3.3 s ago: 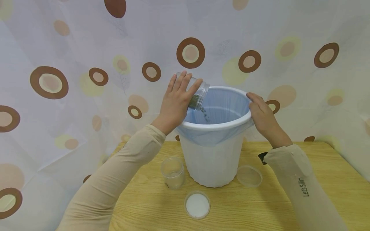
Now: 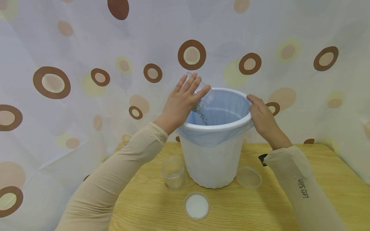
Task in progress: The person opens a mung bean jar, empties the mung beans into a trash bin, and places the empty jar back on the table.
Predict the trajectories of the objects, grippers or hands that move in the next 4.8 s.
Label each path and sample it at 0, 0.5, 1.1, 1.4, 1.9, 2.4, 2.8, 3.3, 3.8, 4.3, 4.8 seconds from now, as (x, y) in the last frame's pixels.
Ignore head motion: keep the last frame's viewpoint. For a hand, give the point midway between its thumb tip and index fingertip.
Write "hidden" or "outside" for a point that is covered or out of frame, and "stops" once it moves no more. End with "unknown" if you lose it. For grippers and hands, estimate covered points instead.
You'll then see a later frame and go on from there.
clear plastic mung bean jar: (198, 94) (200, 94) (201, 96) (200, 97) (193, 91) (187, 79) (188, 84) (189, 89) (189, 91) (189, 91) (190, 93)
left hand: (200, 93) (202, 93) (203, 92) (202, 92) (196, 91) (194, 87) unknown

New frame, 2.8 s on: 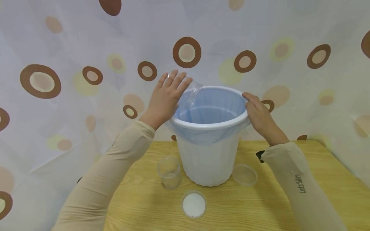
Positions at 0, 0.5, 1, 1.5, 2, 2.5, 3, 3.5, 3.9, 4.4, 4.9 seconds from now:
clear plastic mung bean jar: (183, 82) (184, 88) (184, 89) (185, 90) (186, 92) (186, 91) (185, 89) (183, 88) (181, 90) (180, 92) (179, 94)

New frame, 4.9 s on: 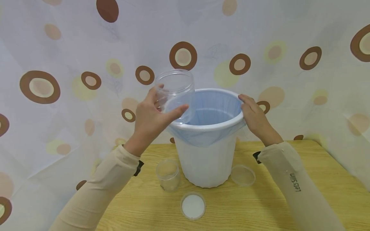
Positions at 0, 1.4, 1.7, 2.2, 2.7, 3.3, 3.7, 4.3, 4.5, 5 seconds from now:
clear plastic mung bean jar: (175, 97) (185, 118) (188, 126) (202, 148) (216, 165) (226, 180) (229, 187) (233, 189) (234, 189) (237, 190)
left hand: (180, 98) (187, 120) (192, 128) (204, 149) (218, 165) (226, 181) (229, 186) (233, 188) (234, 188) (237, 189)

